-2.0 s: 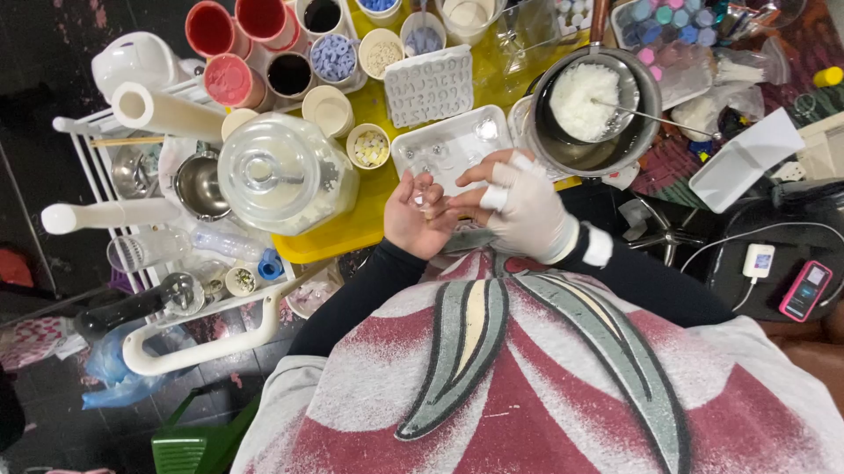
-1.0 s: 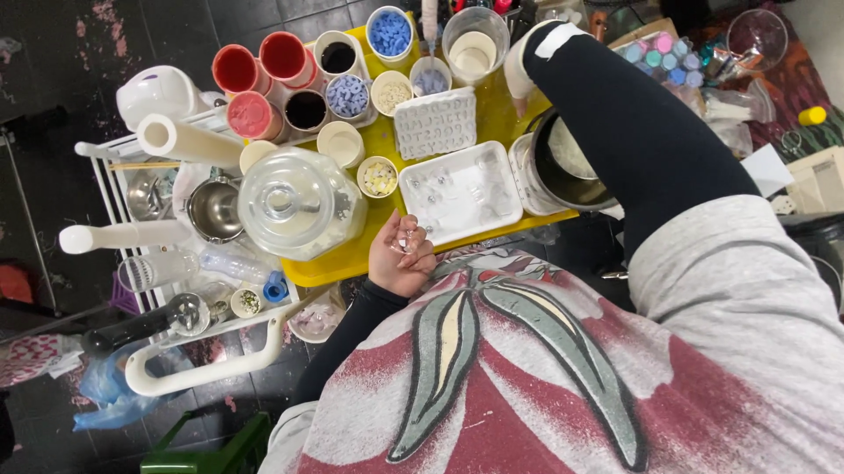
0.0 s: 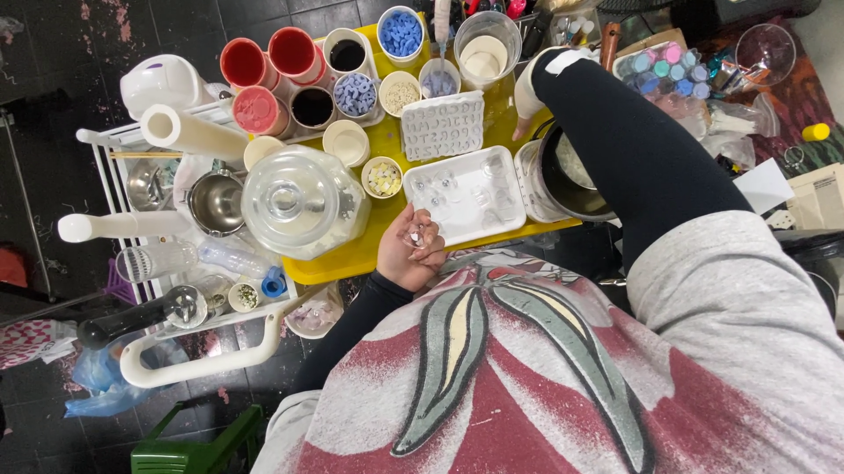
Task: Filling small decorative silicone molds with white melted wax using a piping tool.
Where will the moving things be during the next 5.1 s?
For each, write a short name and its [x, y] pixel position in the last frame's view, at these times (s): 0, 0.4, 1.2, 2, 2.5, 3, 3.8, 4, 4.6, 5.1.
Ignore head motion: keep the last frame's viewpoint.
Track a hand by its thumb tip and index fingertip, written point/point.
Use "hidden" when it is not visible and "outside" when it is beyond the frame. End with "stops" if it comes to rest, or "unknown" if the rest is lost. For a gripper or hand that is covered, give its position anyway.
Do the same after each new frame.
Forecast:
small clear plastic candle cup: [414, 236] [417, 236] [405, 238] [413, 244] [455, 250] [464, 246] hidden hidden [448, 238] [448, 250]
left hand: [410, 206]/[422, 221] [411, 205]/[423, 221] [398, 210]/[410, 225] [403, 214]/[418, 232] [458, 215]/[476, 225] [463, 217]/[476, 228] [459, 220]/[479, 222] [462, 223]/[483, 224] [422, 190]/[459, 215] [448, 212]/[477, 222]
right hand: [514, 133]/[530, 100] [514, 131]/[536, 98] [464, 216]/[475, 217] [462, 213]/[452, 197] [475, 239]/[483, 232] [477, 229]/[484, 219] [481, 220]/[485, 213] [483, 220]/[486, 213] [474, 250]/[474, 244] [482, 232]/[490, 232]

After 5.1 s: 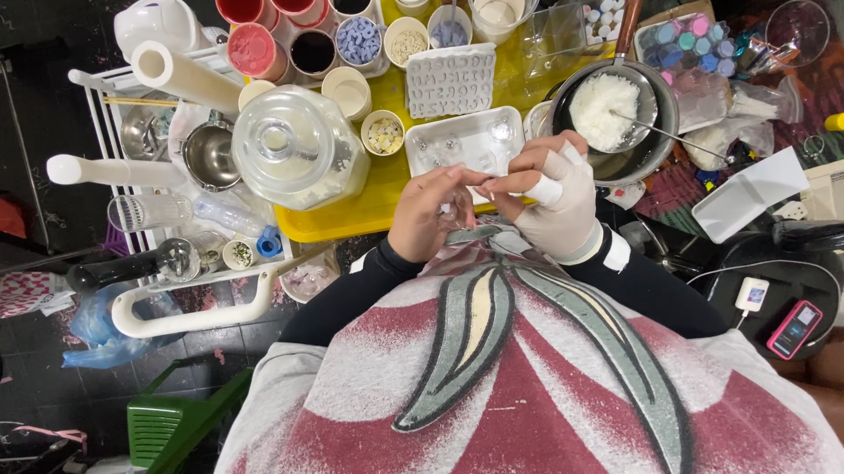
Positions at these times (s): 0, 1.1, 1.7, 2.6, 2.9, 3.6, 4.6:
left hand: [451, 170]/[481, 183] [468, 190]/[475, 190] [469, 187]/[475, 185] [434, 159]/[457, 180] [434, 160]/[455, 181] [438, 162]/[458, 183] [441, 168]/[461, 184]
right hand: [486, 191]/[495, 190] [469, 206]/[483, 178] [486, 188]/[489, 178] [463, 218]/[460, 207] [463, 215]/[461, 206] [463, 213]/[462, 204] [458, 211]/[464, 204]

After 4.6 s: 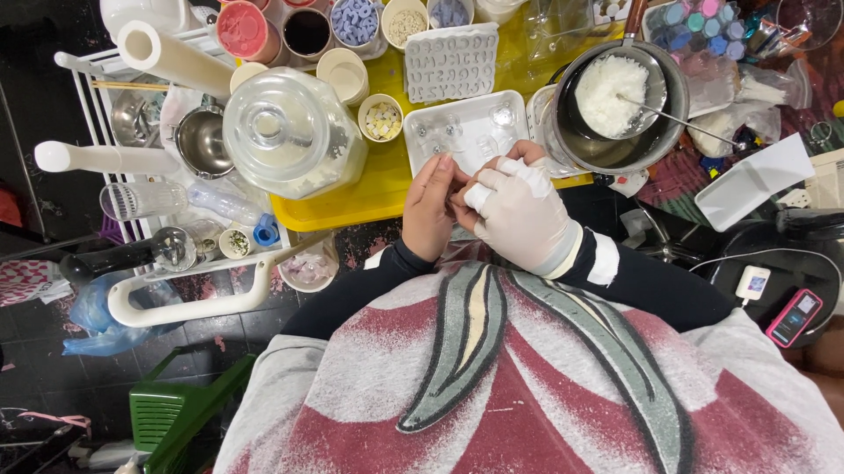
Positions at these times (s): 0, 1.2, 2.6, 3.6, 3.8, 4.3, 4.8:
small clear plastic candle cup: [452, 195] [460, 198] [453, 161] [445, 154] stops
small clear plastic candle cup: hidden hidden [429, 178] [429, 178] [430, 173] [384, 201] [356, 226]
left hand: [442, 162]/[462, 179] [445, 157]/[468, 179] [381, 165]/[392, 194] [404, 162]/[410, 182] [412, 163]/[432, 174] [372, 175]/[397, 193] [346, 202]/[370, 213]
right hand: [459, 206]/[466, 199] [465, 211]/[472, 200] [464, 169]/[453, 145] [487, 181]/[495, 177] [476, 187]/[479, 181] [408, 154]/[409, 139] [385, 122]/[375, 112]

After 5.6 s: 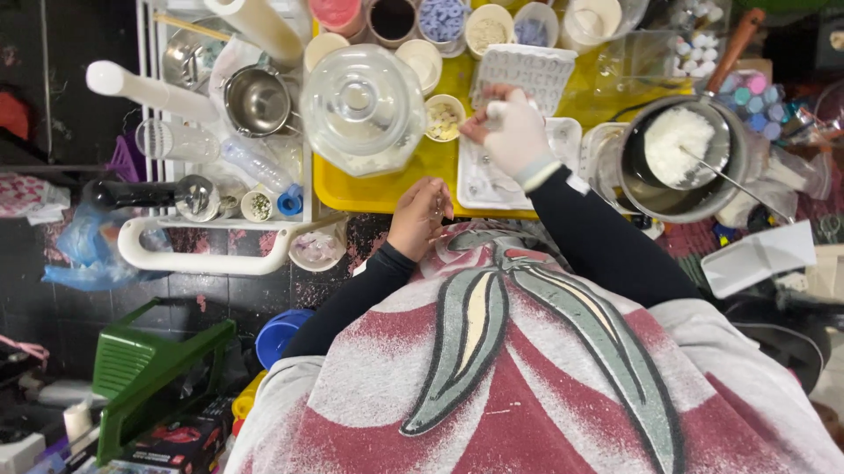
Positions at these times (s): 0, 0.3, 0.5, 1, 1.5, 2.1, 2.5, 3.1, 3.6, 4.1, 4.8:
small clear plastic candle cup: [437, 211] hidden hidden hidden hidden hidden [503, 193] [511, 198] [517, 211] stops
left hand: [435, 179]/[444, 195] [489, 187]/[496, 202] [510, 196]/[519, 207] [511, 207]/[518, 218] [503, 207]/[506, 221] [527, 203]/[530, 210] [494, 158]/[520, 171] [499, 160]/[528, 181] [522, 181]/[543, 191] [523, 182]/[556, 192] [499, 159]/[563, 190]
right hand: [464, 131]/[476, 126] [510, 191]/[518, 188] [526, 207]/[536, 204] [524, 218]/[535, 213] [516, 228]/[531, 216] [534, 201]/[541, 199] [554, 194]/[566, 193] [534, 230]/[523, 229] [550, 200]/[560, 191] [559, 197]/[583, 192] [562, 206]/[576, 203]

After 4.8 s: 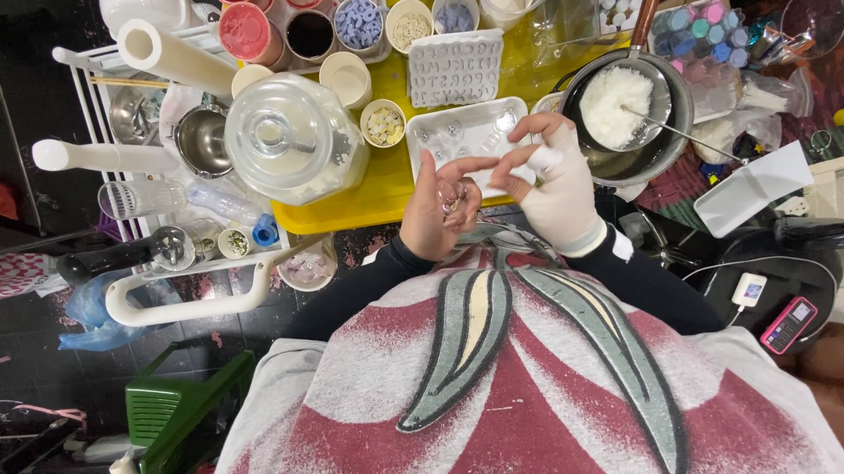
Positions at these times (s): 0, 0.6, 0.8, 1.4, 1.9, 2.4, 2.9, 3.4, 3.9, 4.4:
right hand: [490, 182]/[501, 176] [465, 204]/[468, 197] [462, 203]/[467, 194] [462, 205]/[464, 194] [462, 199]/[461, 192] [470, 202]/[473, 197] [464, 199]/[463, 192] [461, 204]/[464, 197] stops

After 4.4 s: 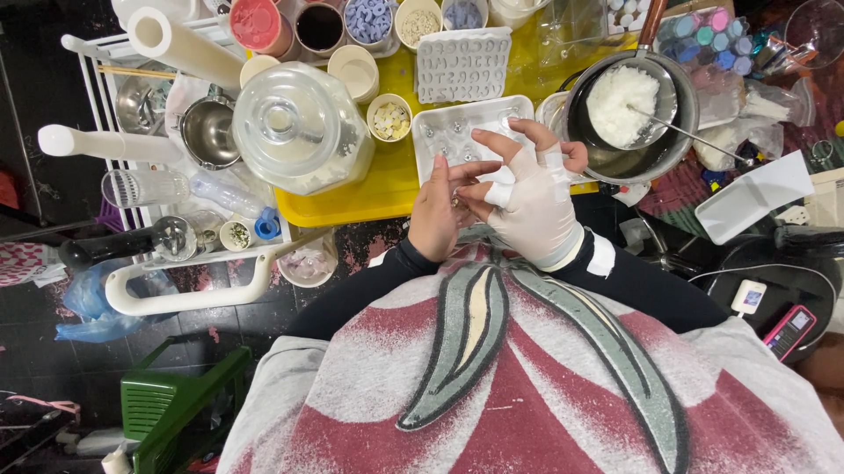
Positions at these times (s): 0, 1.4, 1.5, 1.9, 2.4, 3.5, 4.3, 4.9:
small clear plastic candle cup: [458, 199] [448, 181] [444, 181] [445, 185] [431, 183] [434, 184] [442, 201] [437, 201]
left hand: [435, 156]/[496, 167] [436, 147]/[474, 156] [437, 147]/[464, 163] [443, 153]/[466, 172] [426, 153]/[448, 174] [430, 153]/[453, 176] [446, 173]/[457, 197] [432, 174]/[453, 183]
right hand: [467, 202]/[472, 202] [477, 216]/[477, 198] [490, 197]/[489, 183] [579, 63]/[593, 41] [569, 68]/[578, 45] [548, 74]/[572, 48] [457, 195]/[472, 185] [445, 192]/[445, 176]

